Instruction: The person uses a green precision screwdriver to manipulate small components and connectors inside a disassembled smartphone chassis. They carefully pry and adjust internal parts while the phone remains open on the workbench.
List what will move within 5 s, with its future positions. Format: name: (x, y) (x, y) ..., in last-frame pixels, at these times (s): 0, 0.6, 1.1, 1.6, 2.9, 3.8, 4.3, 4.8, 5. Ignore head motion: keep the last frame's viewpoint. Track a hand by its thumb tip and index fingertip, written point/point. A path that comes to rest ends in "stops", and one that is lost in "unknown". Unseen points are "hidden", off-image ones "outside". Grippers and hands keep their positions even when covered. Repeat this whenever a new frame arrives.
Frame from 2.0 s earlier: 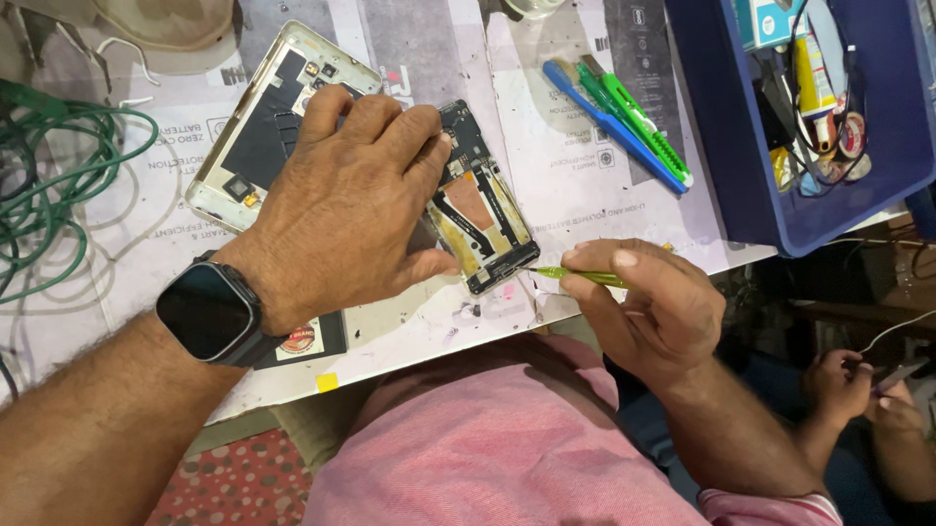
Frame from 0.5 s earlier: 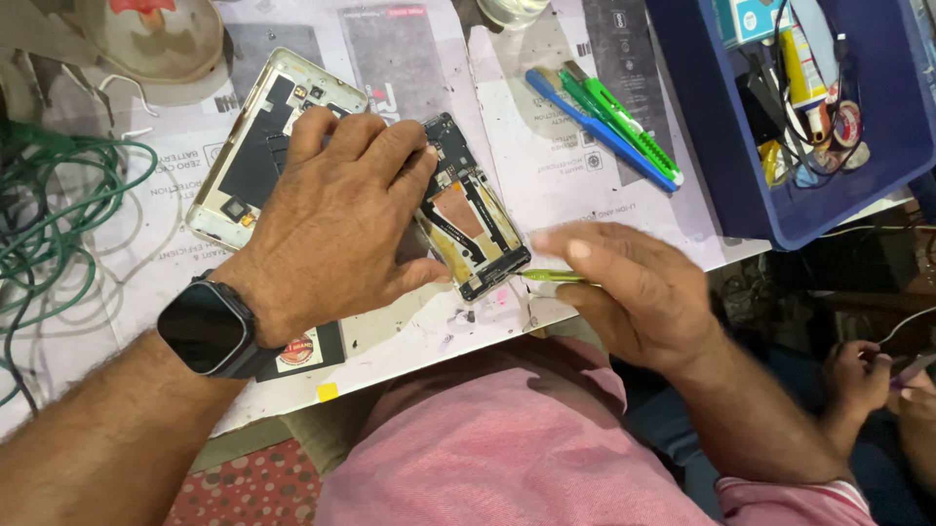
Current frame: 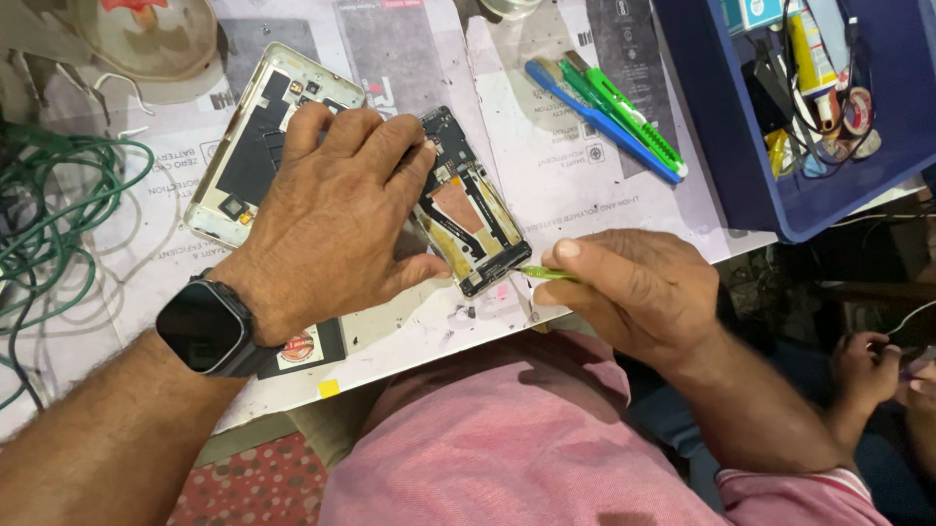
green precision screwdriver: (567, 275) (552, 272) (555, 273) (552, 268) (546, 275) (550, 289) (568, 290) (556, 298) (556, 298)
left hand: (439, 274)/(424, 144) (438, 279)/(423, 147) (438, 278)/(423, 149) (437, 277)/(421, 147) (438, 274)/(420, 140) (442, 280)/(434, 151) stops
right hand: (541, 287)/(559, 245) (555, 282)/(562, 252) (535, 281)/(555, 241) (555, 272)/(564, 233) (557, 277)/(561, 254) (547, 294)/(567, 260) (562, 297)/(576, 261) (550, 301)/(577, 274) (563, 299)/(572, 273)

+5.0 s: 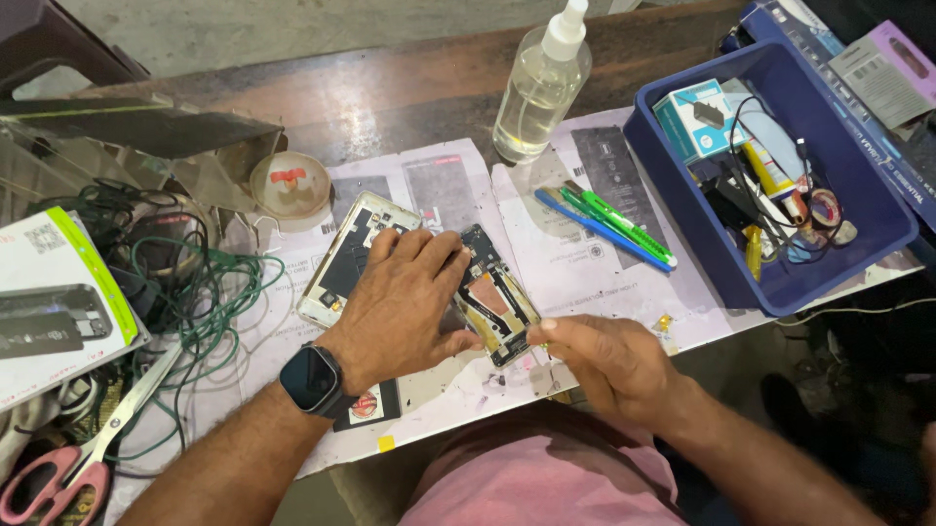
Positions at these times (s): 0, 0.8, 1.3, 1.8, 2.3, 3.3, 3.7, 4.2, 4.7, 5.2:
green precision screwdriver: (547, 345) (543, 315) (536, 308) (527, 311) (524, 313) (574, 312) (595, 272) (533, 276) stops
left hand: (471, 347)/(460, 253) (474, 341)/(462, 246) (474, 337)/(461, 243) (473, 337)/(458, 242) (473, 337)/(458, 243) (473, 338)/(461, 241) (431, 243)/(399, 184) (344, 179)/(338, 175) (305, 165)/(313, 159) (275, 150)/(290, 151)
right hand: (557, 349)/(552, 321) (541, 339)/(542, 307) (556, 339)/(552, 308) (549, 329)/(546, 300) (546, 332)/(539, 308) (581, 323)/(592, 296) (612, 277)/(621, 275) (534, 304)/(535, 291) (467, 327)/(474, 256) (376, 296)/(356, 282)

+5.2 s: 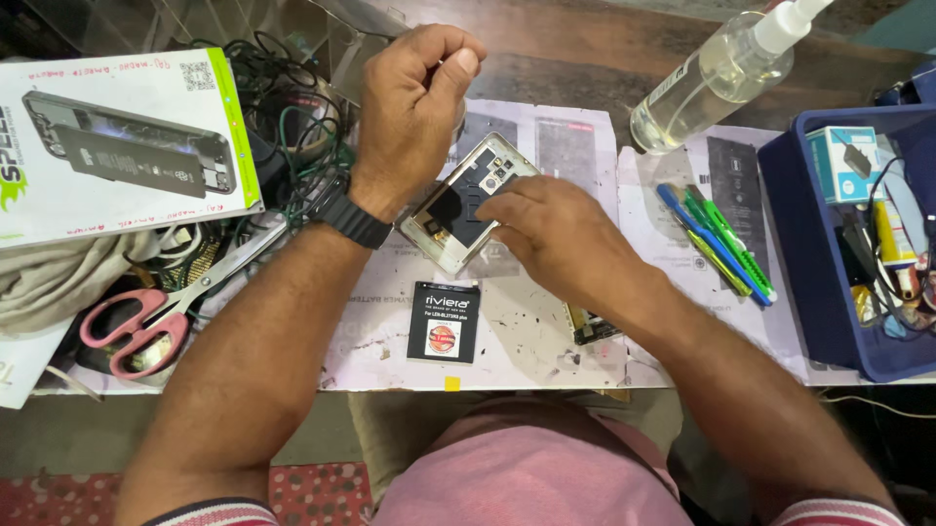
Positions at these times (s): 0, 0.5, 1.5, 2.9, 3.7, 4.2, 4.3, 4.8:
small black square phone component: (433, 226) (433, 226) (433, 226) hidden (493, 202) (559, 183) stops
left hand: (469, 55)/(478, 61) (486, 63)/(493, 61) (474, 67)/(483, 54) (428, 24)/(464, 51) (496, 70)/(493, 94) (554, 187)/(551, 208) (554, 190)/(549, 211) (564, 197)/(551, 221)
right hand: (498, 234)/(487, 214) (604, 213)/(584, 182) (646, 180)/(636, 161) (449, 233)/(442, 226) (506, 211)/(503, 202) (587, 231)/(581, 188) (586, 215)/(577, 187) (739, 227)/(742, 214)

